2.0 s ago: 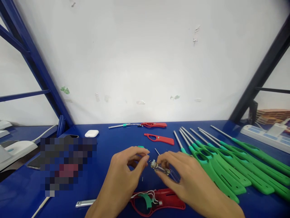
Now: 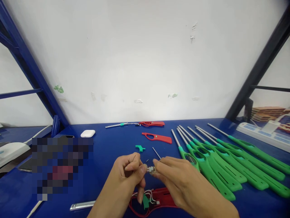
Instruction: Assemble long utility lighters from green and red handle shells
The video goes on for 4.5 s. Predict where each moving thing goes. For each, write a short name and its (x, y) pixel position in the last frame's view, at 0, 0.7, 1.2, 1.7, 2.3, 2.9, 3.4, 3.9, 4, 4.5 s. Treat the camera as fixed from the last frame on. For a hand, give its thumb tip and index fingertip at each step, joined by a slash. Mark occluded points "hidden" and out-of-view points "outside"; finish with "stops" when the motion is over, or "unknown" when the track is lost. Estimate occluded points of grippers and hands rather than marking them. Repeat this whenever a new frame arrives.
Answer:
clear plastic fuel tank: (154, 171) (163, 183) (159, 197) (159, 197) (159, 188) stops
open red lighter body with metal tube and wires: (145, 201) hidden hidden (146, 204) (147, 205) (147, 206) (147, 207) stops
small white plastic clip: (148, 170) (155, 183) (152, 197) (152, 197) (155, 188) stops
right hand: (160, 172)/(159, 184) (161, 187)/(157, 184) (164, 190)/(153, 195) (162, 191)/(152, 193) (164, 182)/(163, 197) (163, 182)/(163, 197) (164, 185)/(162, 200) (164, 187)/(159, 199) (164, 187)/(156, 196) (166, 185)/(161, 198)

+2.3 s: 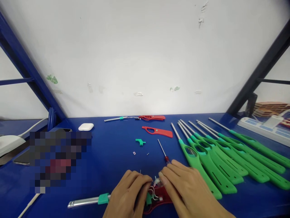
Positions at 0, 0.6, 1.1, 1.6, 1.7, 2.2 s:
left hand: (144, 182)/(154, 181) (145, 183)/(154, 184) (143, 183)/(152, 188) (142, 185)/(154, 189) (143, 185)/(154, 188) (143, 186)/(152, 190)
right hand: (165, 176)/(163, 190) (164, 175)/(164, 190) (165, 178)/(163, 193) (165, 181)/(159, 192) (165, 181)/(157, 189) (166, 179)/(162, 190)

